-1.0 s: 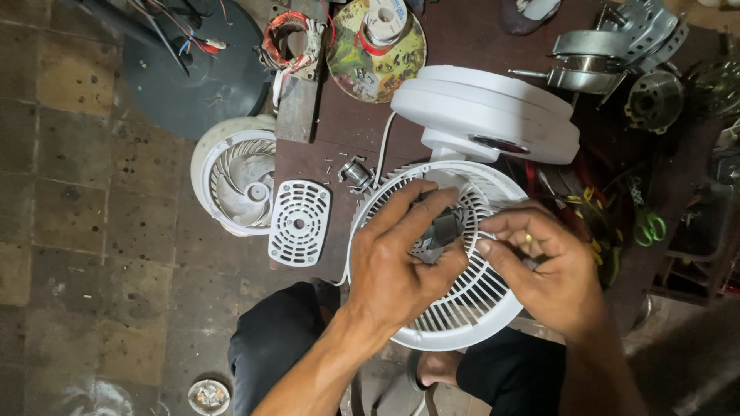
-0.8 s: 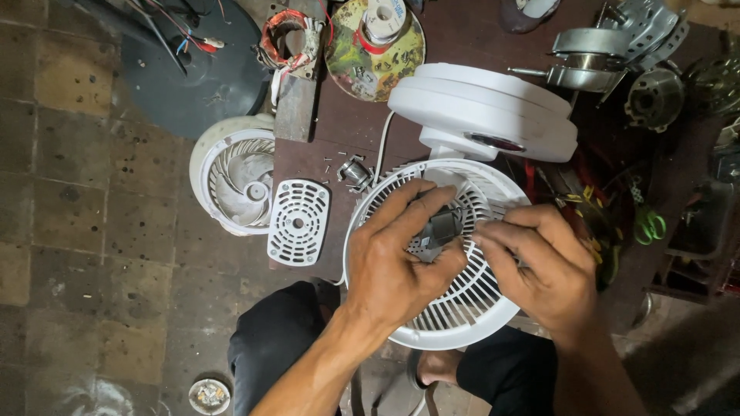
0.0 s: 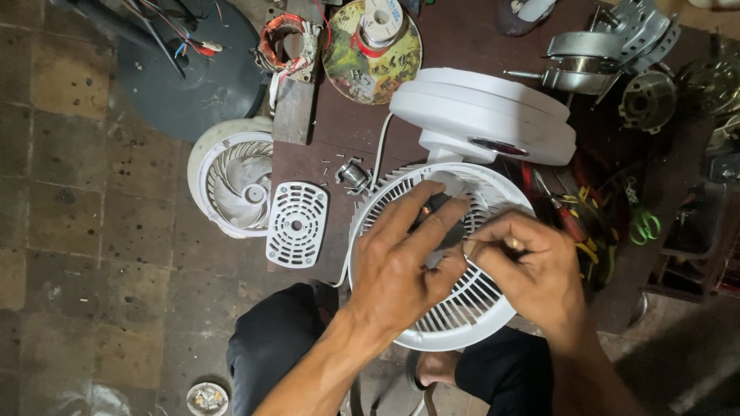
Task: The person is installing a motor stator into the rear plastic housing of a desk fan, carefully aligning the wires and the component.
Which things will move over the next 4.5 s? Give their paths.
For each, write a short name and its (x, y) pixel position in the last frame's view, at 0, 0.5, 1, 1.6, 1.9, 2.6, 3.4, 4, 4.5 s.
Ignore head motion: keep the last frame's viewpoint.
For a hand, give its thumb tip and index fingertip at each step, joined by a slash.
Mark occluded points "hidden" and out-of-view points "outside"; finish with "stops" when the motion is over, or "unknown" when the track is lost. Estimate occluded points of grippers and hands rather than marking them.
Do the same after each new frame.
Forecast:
small dark motor stator: (443, 225) (436, 228) (439, 230) (436, 224) (440, 223) (433, 209) (431, 200) (435, 218) (437, 218)
white desk fan body with rear grille housing: (446, 250) (446, 250) (446, 250) (446, 250) (446, 250) (451, 242) (454, 234) (448, 223) (448, 242)
left hand: (456, 242)/(463, 200) (449, 241)/(451, 188) (450, 240)/(453, 193) (454, 235)/(450, 186) (453, 235)/(454, 185) (462, 222)/(440, 178) (443, 205)/(425, 172) (455, 241)/(416, 188) (461, 242)/(431, 197)
right hand: (473, 246)/(473, 248) (477, 236)/(484, 243) (476, 235)/(477, 239) (471, 238)/(472, 231) (477, 235)/(478, 238) (454, 238)/(465, 218) (603, 168)/(588, 196) (503, 254)/(500, 245) (508, 264)/(503, 260)

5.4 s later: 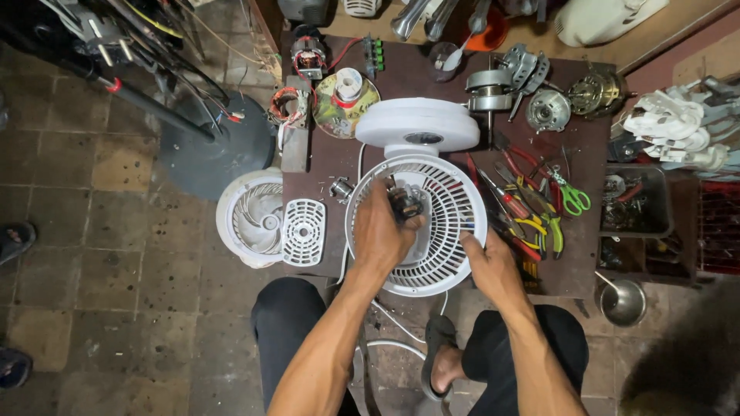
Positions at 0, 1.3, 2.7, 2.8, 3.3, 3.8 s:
small dark motor stator: (405, 203) (401, 210) (416, 220) (417, 216) (420, 198) (417, 192)
left hand: (424, 224)/(395, 186) (408, 242)/(414, 210) (428, 244)/(405, 209) (435, 237)/(406, 204) (436, 208)/(398, 193) (428, 206)/(406, 186)
right hand: (457, 236)/(459, 235) (458, 235)/(458, 236) (452, 244)/(471, 200) (439, 254)/(457, 195) (451, 214)/(445, 169) (437, 214)/(434, 173)

